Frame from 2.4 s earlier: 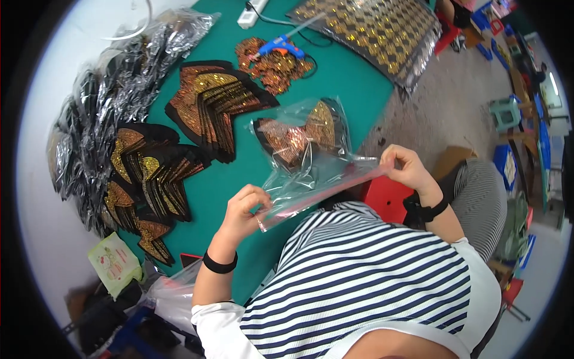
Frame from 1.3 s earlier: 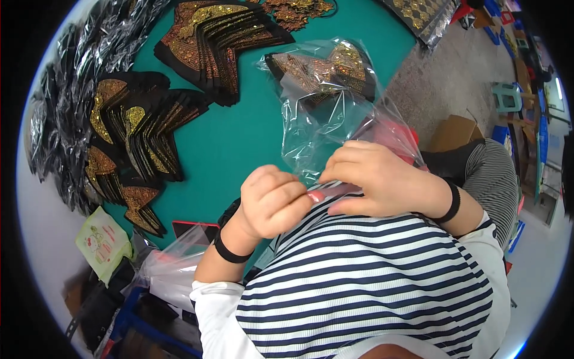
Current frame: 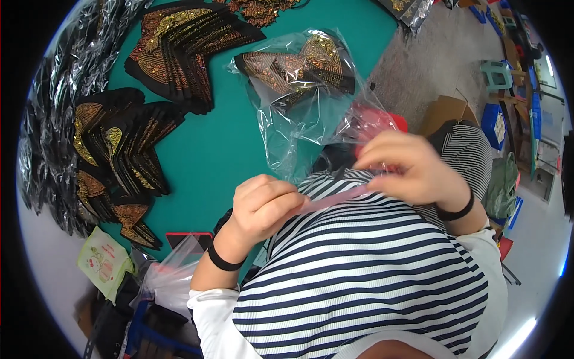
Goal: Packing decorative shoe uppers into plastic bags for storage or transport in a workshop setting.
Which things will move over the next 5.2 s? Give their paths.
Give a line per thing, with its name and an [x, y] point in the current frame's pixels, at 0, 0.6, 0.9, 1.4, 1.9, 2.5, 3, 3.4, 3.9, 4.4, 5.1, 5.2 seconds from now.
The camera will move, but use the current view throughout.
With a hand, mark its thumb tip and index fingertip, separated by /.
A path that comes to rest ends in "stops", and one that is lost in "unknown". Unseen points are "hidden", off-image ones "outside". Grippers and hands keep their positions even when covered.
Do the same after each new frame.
clear plastic bag filled with shoe uppers: [307, 99] [309, 102] [307, 102] [306, 105] [300, 108] [291, 110] [287, 113] [288, 111] [302, 107] [310, 97] [304, 101] [304, 98]
thin red adhesive backing strip: [336, 197] [329, 199] [342, 197] [326, 199] [322, 199] [325, 205] [333, 200] [339, 196] [416, 136] hidden hidden hidden
left hand: [304, 201]/[300, 195] [311, 209]/[316, 200] [309, 204]/[312, 199] [312, 198]/[306, 196] [311, 209]/[308, 205] [316, 211]/[309, 204] [312, 207]/[309, 200] [307, 209]/[309, 195] [300, 209]/[302, 204] [290, 223]/[297, 218] [273, 168]/[282, 153] [274, 169]/[285, 154]
right hand: [376, 181]/[368, 165] [335, 207]/[336, 199] [337, 205]/[336, 196] [342, 203]/[348, 196] [327, 207]/[325, 193] [321, 216]/[317, 201] [324, 209]/[320, 202] [349, 207]/[353, 202] [457, 98]/[454, 101] [498, 95]/[501, 90] [373, 129]/[365, 114] [375, 129]/[367, 118]

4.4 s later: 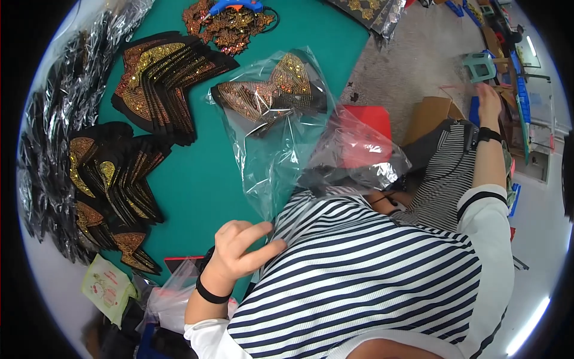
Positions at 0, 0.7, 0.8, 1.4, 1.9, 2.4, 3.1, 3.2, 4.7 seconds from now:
clear plastic bag filled with shoe uppers: [282, 124] [280, 124] [279, 122] [270, 100] [265, 80] [271, 103] [276, 97] [275, 95] [185, 166]
left hand: [274, 245]/[277, 240] [256, 192]/[263, 178] [256, 194]/[265, 179] [219, 134]/[241, 144] [201, 101]/[208, 103] [216, 117]/[217, 120] [251, 105]/[241, 90] [248, 106]/[239, 91] [200, 166]/[204, 144]
right hand: [480, 90]/[483, 84] [351, 145]/[341, 131] [352, 145]/[343, 136] [343, 87]/[331, 98] [333, 41]/[329, 52] [309, 61]/[321, 72] [267, 91]/[267, 76] [268, 88]/[268, 73] [268, 88]/[263, 82]

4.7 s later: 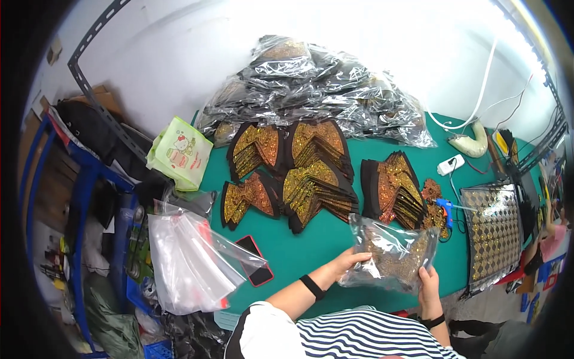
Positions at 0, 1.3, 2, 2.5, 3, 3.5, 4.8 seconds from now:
clear plastic bag filled with shoe uppers: [391, 255] [334, 48] [321, 49] [310, 51] hidden hidden hidden
empty clear plastic bag: [229, 247] [229, 247] [229, 247] [227, 249] [218, 259] [224, 259] [272, 254]
left hand: [370, 256]/[376, 249] [335, 43]/[325, 52] [309, 245]/[307, 241] [257, 271]/[250, 265] [251, 268]/[249, 267] [250, 274]/[252, 273] [260, 268]/[233, 263]
right hand: [424, 266]/[421, 261] [427, 251]/[420, 251] [369, 281]/[368, 279] [342, 282]/[343, 277] [274, 268]/[277, 267] [257, 250]/[257, 253] [327, 223]/[325, 228]

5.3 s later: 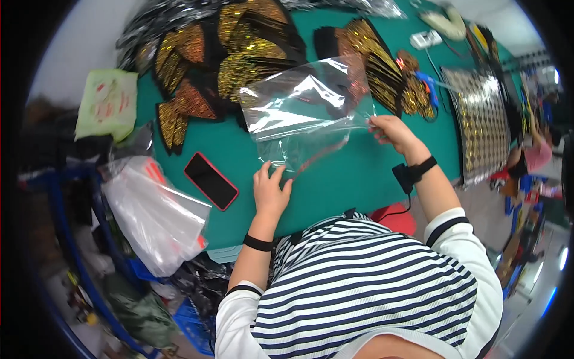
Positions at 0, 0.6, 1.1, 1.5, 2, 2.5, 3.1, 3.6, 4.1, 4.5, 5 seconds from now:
empty clear plastic bag: [307, 109] [335, 142] [347, 144] [369, 148] [385, 154] [343, 166] [351, 166] [369, 157] [358, 155] [363, 151] [366, 153]
left hand: [289, 182]/[282, 167] [332, 198]/[340, 185] [349, 204]/[355, 199] [352, 185]/[348, 181] [361, 179]/[363, 172] [275, 195]/[284, 186] [296, 209]/[301, 211] [351, 210]/[343, 210] [318, 149]/[315, 150] [179, 112]/[191, 123] [173, 98]/[184, 101]
right hand: [372, 117]/[368, 125] [387, 139]/[382, 140] [391, 132]/[384, 132] [399, 124]/[389, 126] [412, 156]/[418, 135] [375, 156]/[359, 165] [385, 144]/[393, 119] [385, 125]/[392, 101] [388, 146]/[391, 128] [394, 139]/[395, 125] [392, 134]/[392, 125]

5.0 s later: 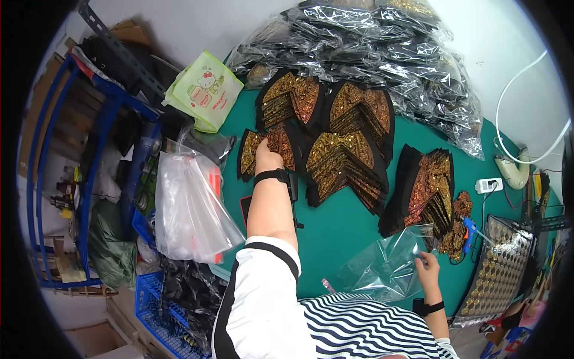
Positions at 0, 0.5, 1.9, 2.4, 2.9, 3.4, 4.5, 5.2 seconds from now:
empty clear plastic bag: [387, 267] [392, 265] [446, 271] stops
stack of black and gold rhinestone shoe uppers: [269, 149] [263, 142] [387, 249] [381, 242] [397, 248] [404, 261] [417, 269] [420, 270]
left hand: [266, 135]/[272, 141] [262, 128]/[270, 135] [383, 277]/[386, 255] [366, 277]/[375, 255] [387, 267]/[397, 237] [384, 263]/[412, 244] stops
right hand: [417, 262]/[421, 254] [419, 260]/[423, 253] [399, 277]/[393, 253] [380, 271]/[382, 251] [405, 269]/[403, 237] [403, 315]/[417, 270] [412, 307]/[425, 287] [404, 319]/[423, 295]

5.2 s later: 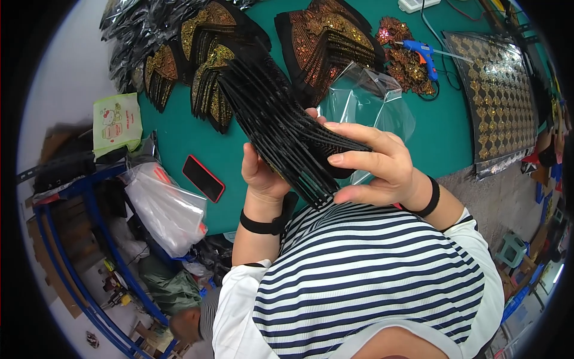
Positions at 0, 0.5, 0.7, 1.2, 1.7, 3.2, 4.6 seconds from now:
stack of black and gold rhinestone shoe uppers: [285, 126] [285, 125] [285, 126] [291, 125] [292, 123] [293, 98] [333, 53]
few black and gold rhinestone shoe uppers: hidden hidden hidden hidden [284, 160] [282, 140] [175, 122]
left hand: [240, 147]/[292, 103] [238, 148]/[290, 103] [233, 148]/[288, 102] [240, 142]/[284, 107] [241, 143]/[286, 108] [250, 134]/[300, 88] [169, 107]/[177, 105]
right hand: [338, 202]/[333, 157] [338, 198]/[332, 157] [341, 184]/[334, 156] [338, 188]/[337, 158] [344, 177]/[342, 155] [353, 138]/[386, 83] [374, 69]/[374, 50]

